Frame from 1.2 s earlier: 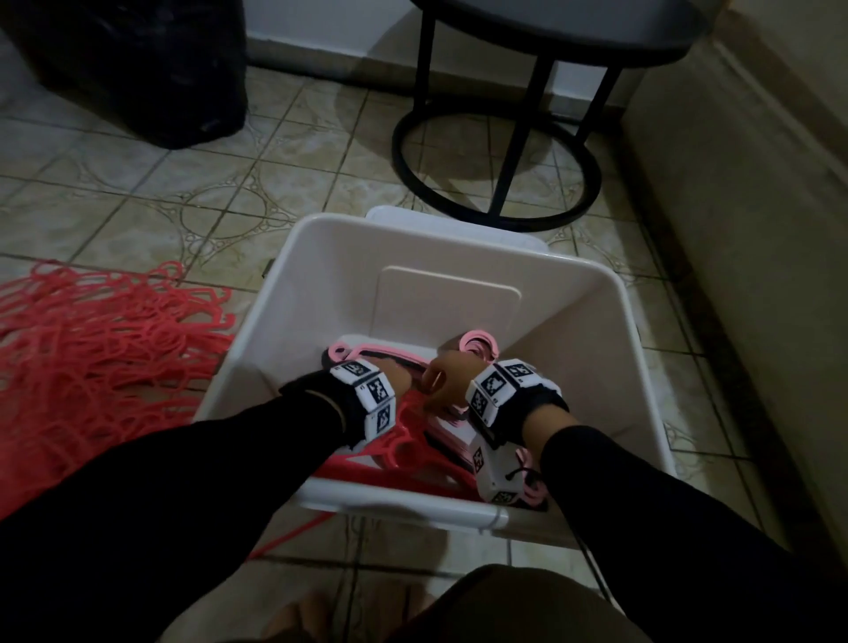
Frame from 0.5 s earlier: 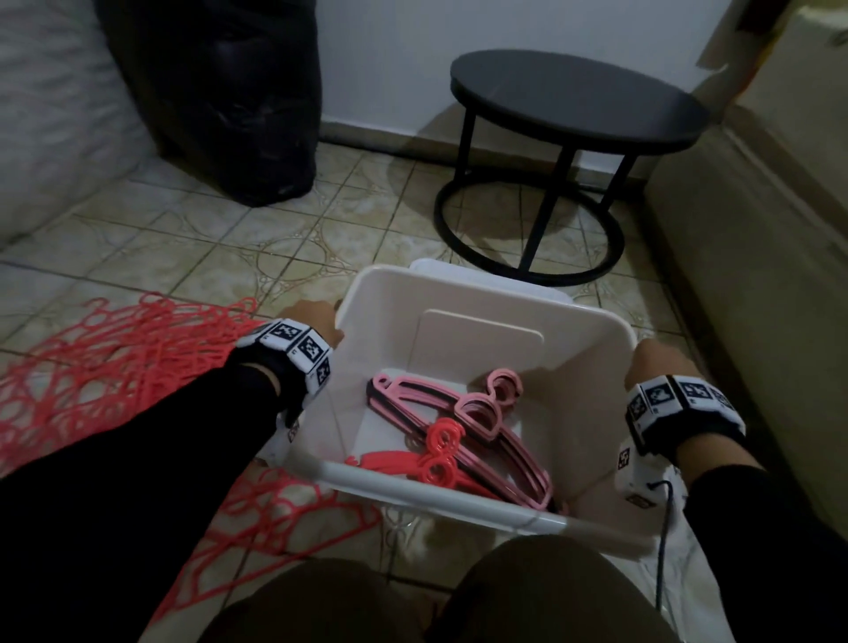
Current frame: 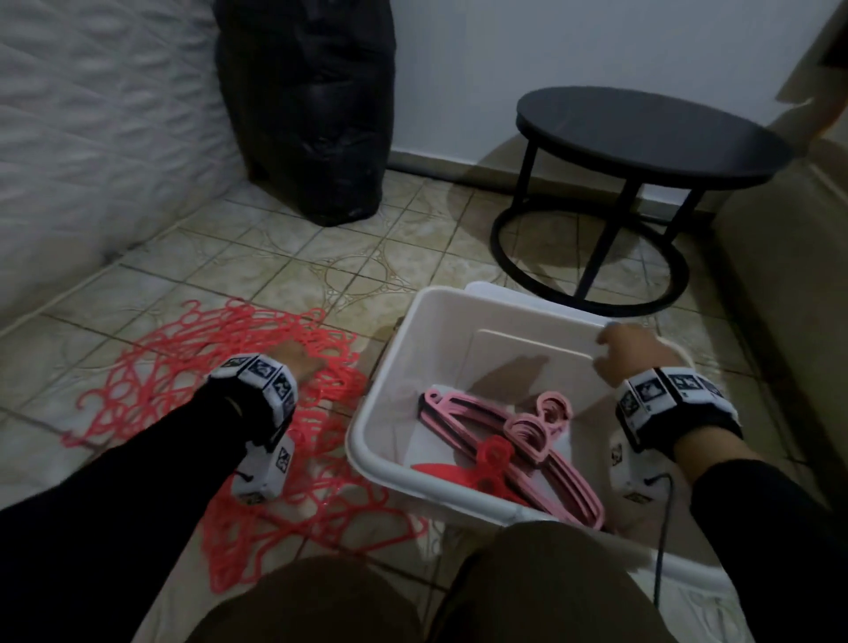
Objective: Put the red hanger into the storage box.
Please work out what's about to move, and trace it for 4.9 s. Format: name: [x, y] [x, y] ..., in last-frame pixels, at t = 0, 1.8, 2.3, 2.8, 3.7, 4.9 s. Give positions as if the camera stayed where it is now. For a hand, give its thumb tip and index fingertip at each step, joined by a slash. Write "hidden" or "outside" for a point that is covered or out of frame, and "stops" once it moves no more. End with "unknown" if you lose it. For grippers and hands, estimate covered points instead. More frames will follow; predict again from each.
bunch of red hangers: [252, 342] [234, 379] [237, 388] [247, 391] [241, 395] [461, 326]
left hand: [332, 360]/[314, 385] [227, 416]/[232, 440] [210, 439]/[217, 448] [212, 440]/[196, 441] [189, 379]/[186, 401] [460, 290]/[447, 291]
right hand: [598, 359]/[601, 339] [243, 425]/[255, 411] [265, 385]/[266, 386] [266, 361]/[270, 357] [219, 360]/[205, 352] [488, 260]/[515, 254]

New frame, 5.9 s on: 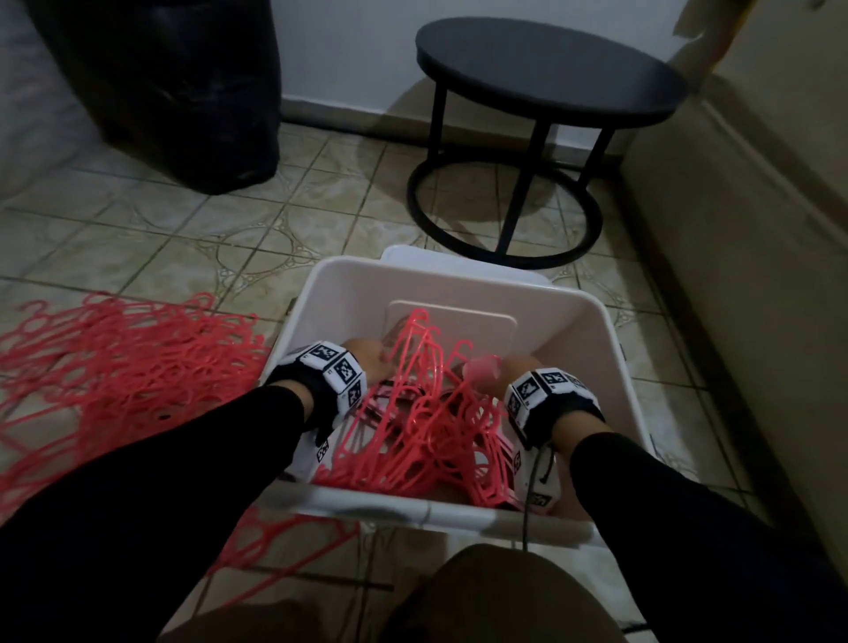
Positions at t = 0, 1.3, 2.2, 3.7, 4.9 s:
bunch of red hangers: [424, 424] [415, 381] [404, 385] [425, 348] [423, 362]
left hand: [400, 367]/[381, 380] [388, 327]/[400, 330] [407, 273]/[413, 293] [387, 224]/[395, 251] [381, 249]/[400, 265]
right hand: [474, 387]/[493, 388] [472, 317]/[480, 304] [395, 303]/[403, 307] [467, 296]/[471, 304] [466, 314]/[470, 307]

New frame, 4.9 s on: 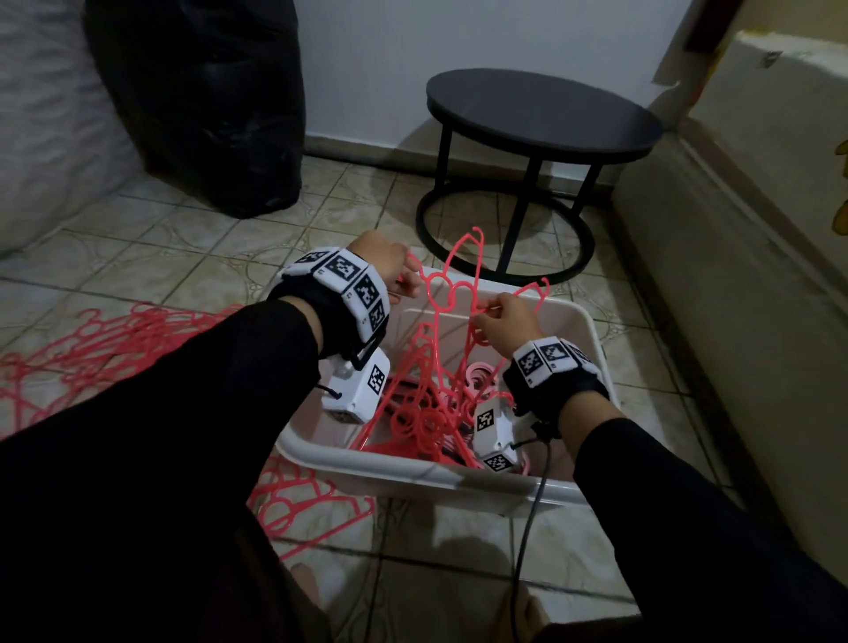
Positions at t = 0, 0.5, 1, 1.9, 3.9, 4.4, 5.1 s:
bunch of red hangers: [435, 351] [430, 356] [414, 370] [394, 362] [369, 336] [355, 329] [393, 341]
left hand: [403, 259]/[418, 271] [400, 273]/[414, 299] [401, 301]/[409, 326] [390, 282]/[397, 299] [367, 267]/[373, 293] [352, 264]/[356, 289] [388, 286]/[399, 300]
right hand: [469, 315]/[473, 310] [477, 318]/[473, 311] [428, 329]/[426, 322] [397, 328]/[399, 320] [387, 399]/[388, 392] [352, 381]/[364, 375] [414, 323]/[421, 324]

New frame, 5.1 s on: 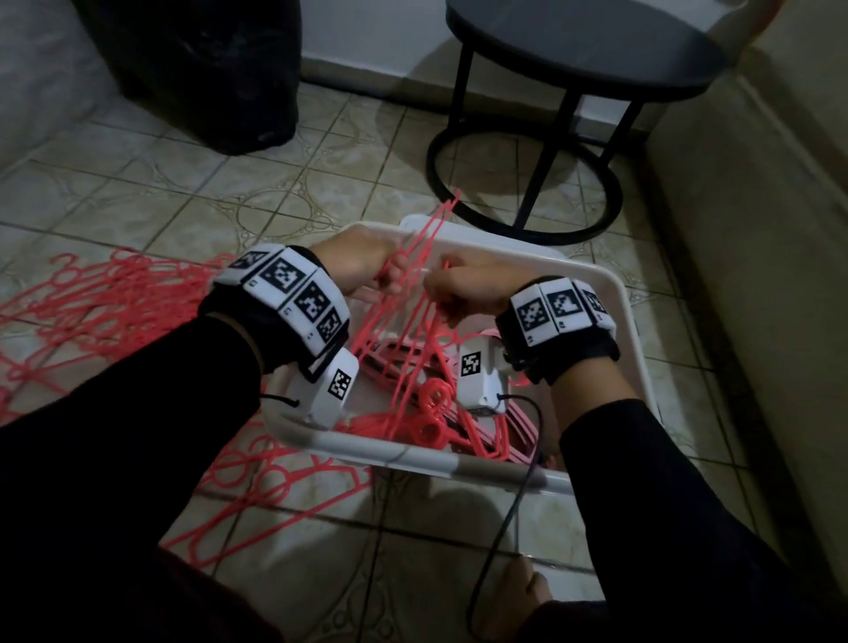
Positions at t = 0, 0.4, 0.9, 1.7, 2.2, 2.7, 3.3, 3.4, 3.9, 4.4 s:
bunch of red hangers: [400, 312] [391, 329] [388, 310] [372, 296] [376, 277] [387, 272] [386, 264] [395, 273] [407, 308] [417, 290]
left hand: [397, 246]/[409, 263] [419, 242]/[421, 277] [410, 247]/[399, 274] [347, 219]/[352, 248] [351, 198]/[351, 233] [364, 211]/[362, 241] [385, 219]/[385, 258] [404, 225]/[401, 258] [428, 227]/[421, 260] [411, 237]/[412, 268]
right hand: [426, 290]/[435, 293] [394, 292]/[414, 243] [394, 270]/[420, 244] [444, 359]/[448, 357] [478, 296]/[464, 302] [480, 262]/[465, 269] [479, 262]/[476, 273] [450, 252]/[451, 260] [437, 256]/[430, 223] [512, 380]/[518, 370]

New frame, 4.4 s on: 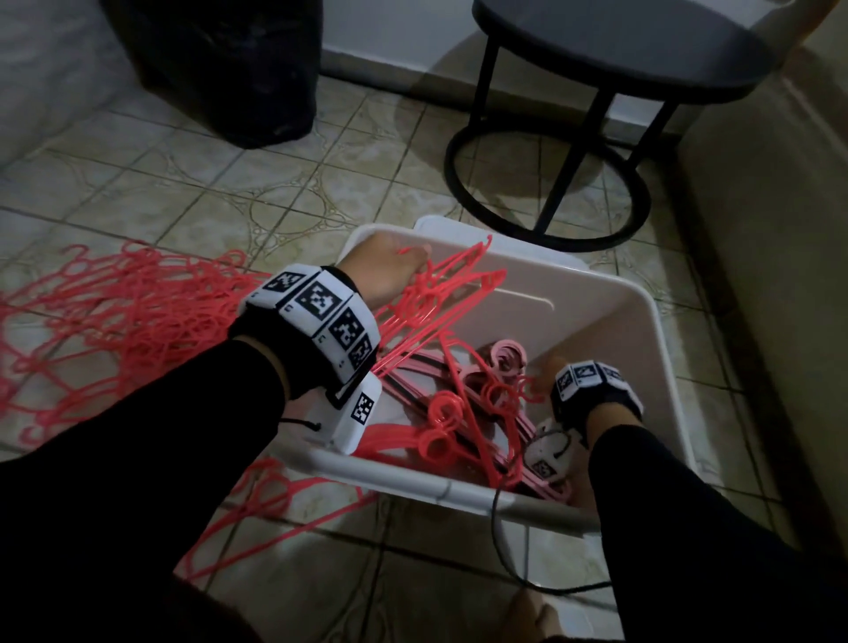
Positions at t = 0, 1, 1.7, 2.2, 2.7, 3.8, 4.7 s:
bunch of red hangers: [431, 302] [414, 278] [442, 317] [445, 317] [435, 323] [434, 258] [472, 377]
left hand: [426, 244]/[426, 278] [419, 216]/[414, 252] [476, 190]/[454, 271] [452, 183]/[436, 268] [438, 194]/[414, 266] [391, 251]/[410, 246] [324, 130]/[304, 125]
right hand: [526, 396]/[533, 385] [524, 276]/[512, 277] [446, 256]/[434, 256] [435, 256]/[455, 228] [447, 368]/[466, 300] [455, 275]/[471, 272] [497, 379]/[504, 392]

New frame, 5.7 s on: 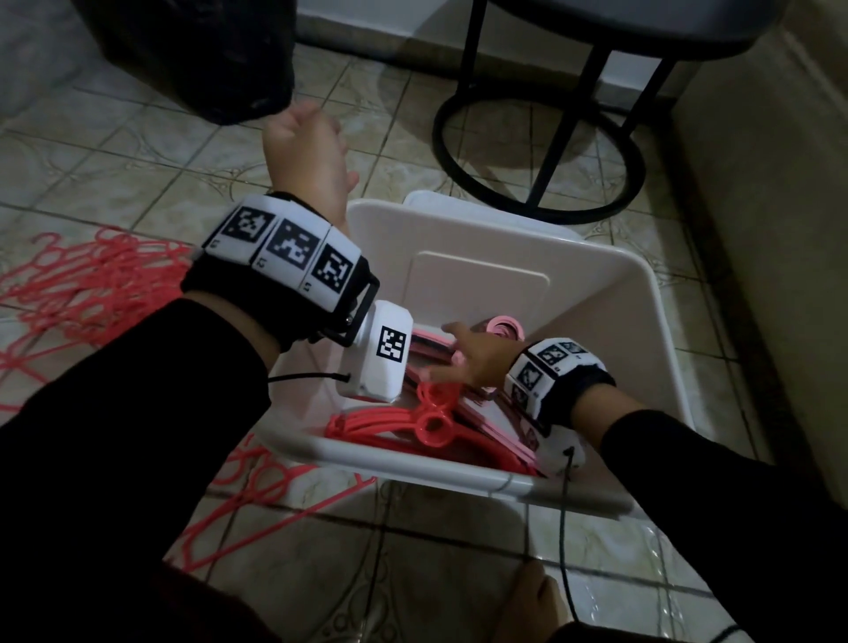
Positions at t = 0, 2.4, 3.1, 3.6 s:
tangled pile of red hangers: [99, 292] [112, 312] [123, 321] [121, 317]
left hand: [327, 130]/[324, 105] [146, 371]/[147, 393] [185, 425]/[122, 395] [158, 398]/[125, 387]
right hand: [421, 379]/[446, 336] [215, 338]/[226, 330] [228, 335]/[249, 285] [229, 339]/[237, 331]

